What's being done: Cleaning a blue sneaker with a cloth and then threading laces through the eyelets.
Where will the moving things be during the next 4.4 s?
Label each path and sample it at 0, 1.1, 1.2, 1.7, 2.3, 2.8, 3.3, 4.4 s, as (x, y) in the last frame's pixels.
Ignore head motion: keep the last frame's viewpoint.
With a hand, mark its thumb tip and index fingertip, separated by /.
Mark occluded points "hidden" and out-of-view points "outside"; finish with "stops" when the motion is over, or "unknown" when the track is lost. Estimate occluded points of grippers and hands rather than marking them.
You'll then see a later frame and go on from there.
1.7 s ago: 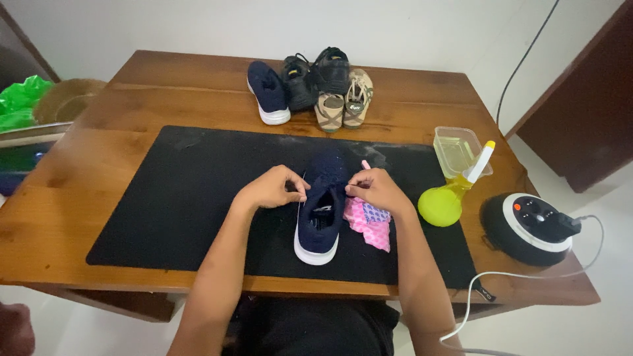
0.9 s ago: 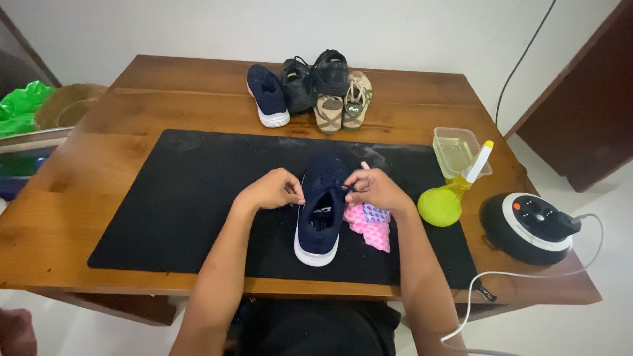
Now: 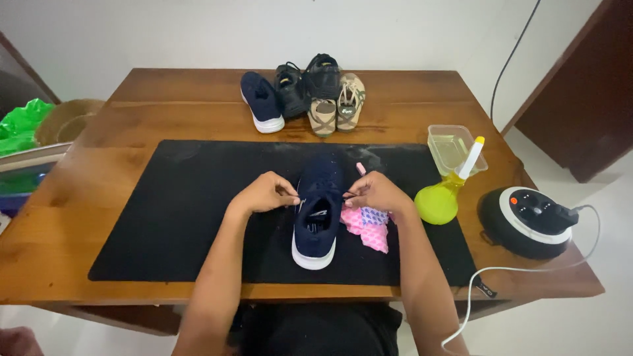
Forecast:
navy sneaker with white sole: (318, 213) (224, 129) (213, 124) (214, 123) (215, 105) (215, 99) stops
navy sneaker with white sole and logo: (261, 102) (261, 102) (261, 102) (261, 102) (261, 102) (259, 93) (264, 122) (312, 172)
pink and blue patterned cloth: (367, 224) (367, 224) (367, 224) (367, 224) (367, 224) (367, 224) (362, 216) (376, 182)
pink-headed toothbrush: (362, 169) (362, 169) (362, 169) (362, 169) (362, 169) (362, 169) (362, 169) (398, 185)
left hand: (296, 202)/(299, 198) (241, 163)/(210, 144) (231, 153)/(198, 132) (229, 142)/(198, 124) (227, 137)/(215, 131) (281, 122)/(263, 97) (264, 133)/(242, 126) (290, 188)/(273, 180)
right hand: (344, 208)/(344, 201) (341, 199)/(339, 189) (339, 201)/(338, 189) (336, 201)/(336, 191) (333, 200)/(335, 191) (333, 202)/(334, 193) (337, 213)/(340, 186) (338, 189)/(345, 146)

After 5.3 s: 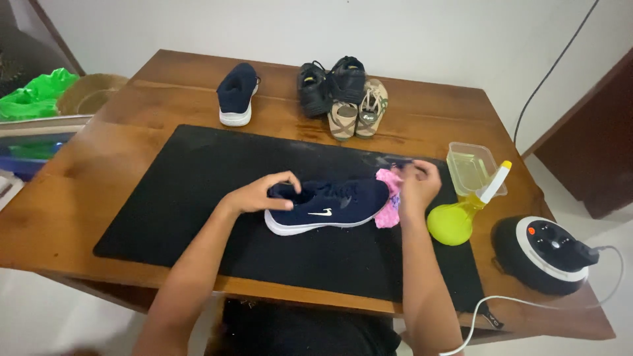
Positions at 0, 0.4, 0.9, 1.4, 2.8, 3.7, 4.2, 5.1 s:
navy sneaker with white sole and logo: (326, 205) (320, 225) (318, 227) stops
left hand: (298, 205)/(299, 190) (315, 208)/(316, 198) (318, 199)/(321, 204) (325, 190)/(311, 206) (316, 198)/(317, 179) (313, 219)/(308, 210) (315, 221)/(311, 202) (311, 221)/(320, 206)
right hand: (403, 170)/(407, 164) (360, 183)/(360, 170) (330, 211)/(333, 213) (333, 203)/(346, 202) (339, 199)/(339, 193) (336, 220)/(329, 207) (334, 220)/(333, 208) (326, 210)/(338, 215)

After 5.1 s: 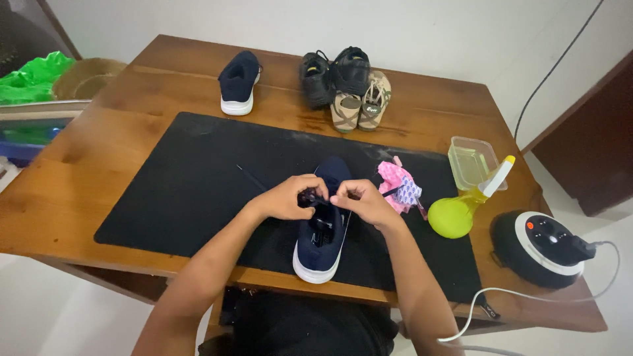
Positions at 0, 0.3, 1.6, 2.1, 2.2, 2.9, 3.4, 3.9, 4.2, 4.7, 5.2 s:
left hand: (314, 211)/(323, 197) (316, 214)/(325, 201) (310, 208)/(313, 200) (314, 208)/(315, 200) (315, 208)/(316, 201) (319, 211)/(322, 200) (320, 212)/(324, 197) (323, 212)/(325, 202) (325, 207)/(326, 196) (325, 189)/(319, 194) (311, 176)/(307, 183)
right hand: (329, 201)/(341, 206) (330, 208)/(356, 205) (337, 208)/(327, 195) (336, 209)/(330, 200) (336, 211)/(343, 206) (334, 208)/(344, 205) (332, 207)/(341, 204) (341, 191)/(351, 200) (343, 192)/(349, 198) (332, 198)/(333, 197) (352, 204)/(348, 201)

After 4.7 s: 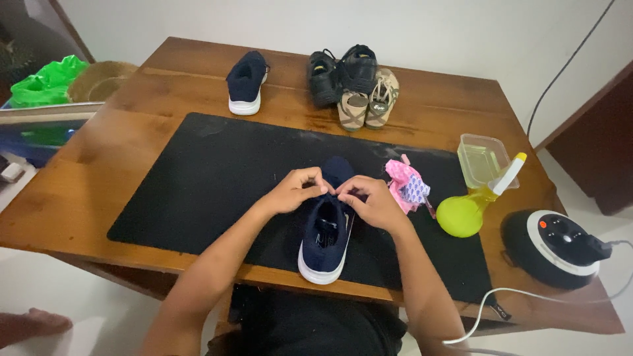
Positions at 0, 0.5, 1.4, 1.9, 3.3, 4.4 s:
left hand: (331, 188)/(325, 192) (317, 175)/(313, 182) (316, 167)/(299, 179) (309, 162)/(299, 171) (298, 157)/(300, 162) (325, 188)/(321, 193)
right hand: (338, 196)/(339, 196) (358, 202)/(354, 200) (331, 198)/(330, 198) (350, 200)/(345, 194) (335, 203)/(338, 198) (335, 201)/(336, 199)

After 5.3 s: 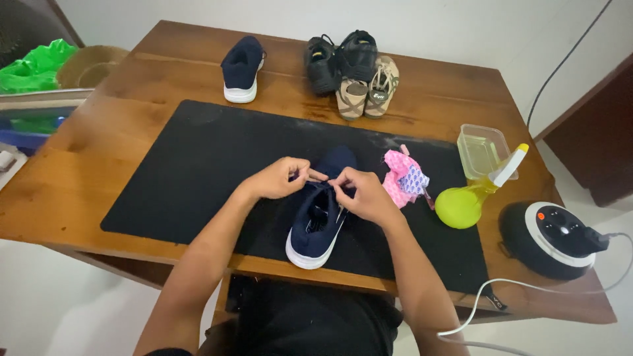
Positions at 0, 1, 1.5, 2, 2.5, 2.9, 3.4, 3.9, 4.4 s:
left hand: (309, 176)/(302, 184) (307, 162)/(297, 172) (320, 195)/(329, 170) (313, 185)/(323, 178) (317, 190)/(324, 180) (323, 183)/(322, 185) (325, 177)/(320, 185) (323, 182)/(328, 180) (324, 181)/(321, 183)

